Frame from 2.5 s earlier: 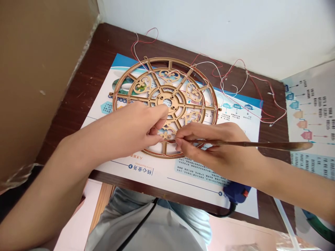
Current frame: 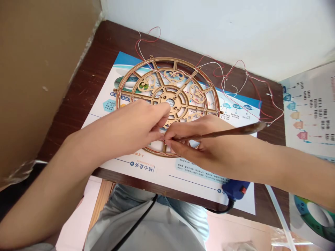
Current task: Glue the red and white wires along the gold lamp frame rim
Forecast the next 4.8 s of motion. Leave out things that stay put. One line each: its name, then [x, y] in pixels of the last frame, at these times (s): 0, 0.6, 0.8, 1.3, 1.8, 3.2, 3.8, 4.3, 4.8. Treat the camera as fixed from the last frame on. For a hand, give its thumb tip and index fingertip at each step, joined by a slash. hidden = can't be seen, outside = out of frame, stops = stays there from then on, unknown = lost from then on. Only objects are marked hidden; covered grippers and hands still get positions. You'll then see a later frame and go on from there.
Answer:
long bronze metal spatula tool: [220, 134] [219, 125] [219, 121] [224, 125] [216, 151] [202, 158] [198, 157] [193, 151] [211, 151]
red and white wires: [223, 77] [227, 76] [229, 76] [237, 77] [235, 78] [230, 78] [230, 74] [229, 75] [227, 75]
left hand: [157, 130]/[154, 129] [158, 136]/[153, 133] [158, 138]/[154, 142] [162, 143]/[164, 151] [164, 147]/[166, 150] [164, 146]/[164, 148] [161, 148]/[168, 150] stops
right hand: [170, 142]/[169, 153] [171, 140]/[170, 147] [172, 137]/[173, 145] [175, 138]/[175, 145] [184, 141]/[180, 142] [177, 141]/[173, 143] [177, 137]/[172, 144] [172, 139]/[176, 144] [184, 134]/[180, 139]

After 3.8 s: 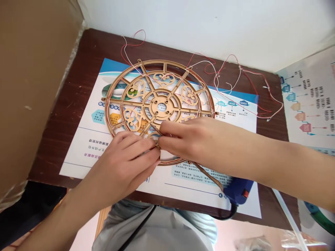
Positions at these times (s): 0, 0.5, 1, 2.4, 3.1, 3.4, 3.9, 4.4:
long bronze metal spatula tool: [193, 162] [188, 157] [204, 158] [199, 160] [209, 160] [211, 163] [209, 161] [200, 163]
right hand: [171, 142]/[165, 150] [166, 144]/[170, 150] [175, 140]/[172, 146] [178, 145]/[179, 147] [200, 152]/[184, 146] [199, 153]/[185, 147] [201, 149]/[184, 147] [183, 154]/[174, 148]

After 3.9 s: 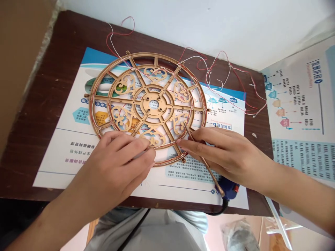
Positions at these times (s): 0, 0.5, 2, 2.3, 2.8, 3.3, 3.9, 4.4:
long bronze metal spatula tool: [203, 160] [194, 162] [195, 163] [195, 163] [244, 155] [222, 129] [222, 131] [218, 127]
left hand: [147, 157]/[155, 157] [147, 158]/[155, 158] [147, 159]/[159, 152] [148, 158]/[157, 153] [148, 157]/[155, 156] [149, 157]/[150, 156] [146, 153]/[147, 155] [144, 142]/[146, 149]
right hand: [194, 147]/[178, 146] [177, 153]/[167, 148] [179, 152]/[169, 148] [180, 152]/[166, 150] [165, 148]/[158, 148] [162, 144]/[160, 157] [160, 148]/[159, 160] [159, 146]/[162, 160]

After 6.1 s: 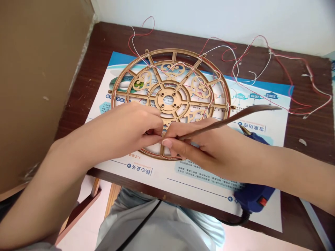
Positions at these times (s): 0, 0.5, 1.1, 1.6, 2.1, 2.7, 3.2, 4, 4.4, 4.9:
long bronze metal spatula tool: [222, 123] [204, 112] [207, 108] [210, 110] [255, 114] [194, 158] [186, 158] [232, 155] [202, 153] [194, 162]
red and white wires: [237, 61] [234, 63] [236, 62] [240, 62] [246, 61] [240, 63] [239, 62] [241, 60] [240, 59] [238, 61]
left hand: [159, 134]/[148, 143] [162, 136]/[154, 143] [162, 161]/[160, 156] [163, 159]/[163, 152] [166, 159]/[162, 153] [164, 159]/[162, 152] [163, 159]/[161, 153] [164, 158]/[163, 152] stops
right hand: [163, 141]/[174, 155] [160, 138]/[170, 153] [162, 136]/[175, 148] [162, 136]/[175, 147] [176, 129]/[182, 145] [171, 138]/[177, 147] [175, 139]/[176, 143] [219, 141]/[213, 141] [191, 143]/[182, 141] [183, 148]/[175, 147]

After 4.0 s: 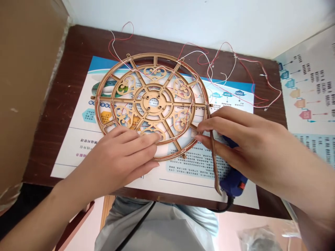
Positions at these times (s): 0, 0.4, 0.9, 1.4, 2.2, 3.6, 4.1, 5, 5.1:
long bronze metal spatula tool: [213, 149] [189, 150] [182, 160] [180, 163] [180, 154] [184, 154] [177, 163] stops
right hand: [202, 137]/[197, 137] [178, 142]/[170, 140] [171, 148]/[164, 147] [174, 146]/[168, 148] [173, 141]/[169, 144] [176, 140]/[174, 147] [168, 147]/[163, 150] [167, 148]/[162, 153] [168, 147]/[162, 153]

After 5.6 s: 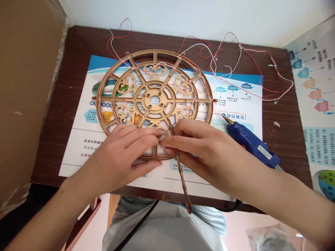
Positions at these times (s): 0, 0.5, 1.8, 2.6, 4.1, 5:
long bronze metal spatula tool: [180, 166] [179, 165] [178, 165] [231, 158] [168, 149] [167, 148]
red and white wires: [214, 58] [212, 58] [215, 57] [210, 57] [209, 56] [220, 51]
left hand: [161, 158]/[160, 146] [160, 162]/[151, 150] [157, 157]/[153, 148] [158, 155]/[153, 148] [150, 145]/[153, 151] [151, 135]/[145, 139]
right hand: [168, 147]/[164, 154] [166, 148]/[160, 151] [167, 145]/[164, 153] [207, 131]/[196, 132] [168, 134]/[163, 143] [166, 135]/[162, 137]

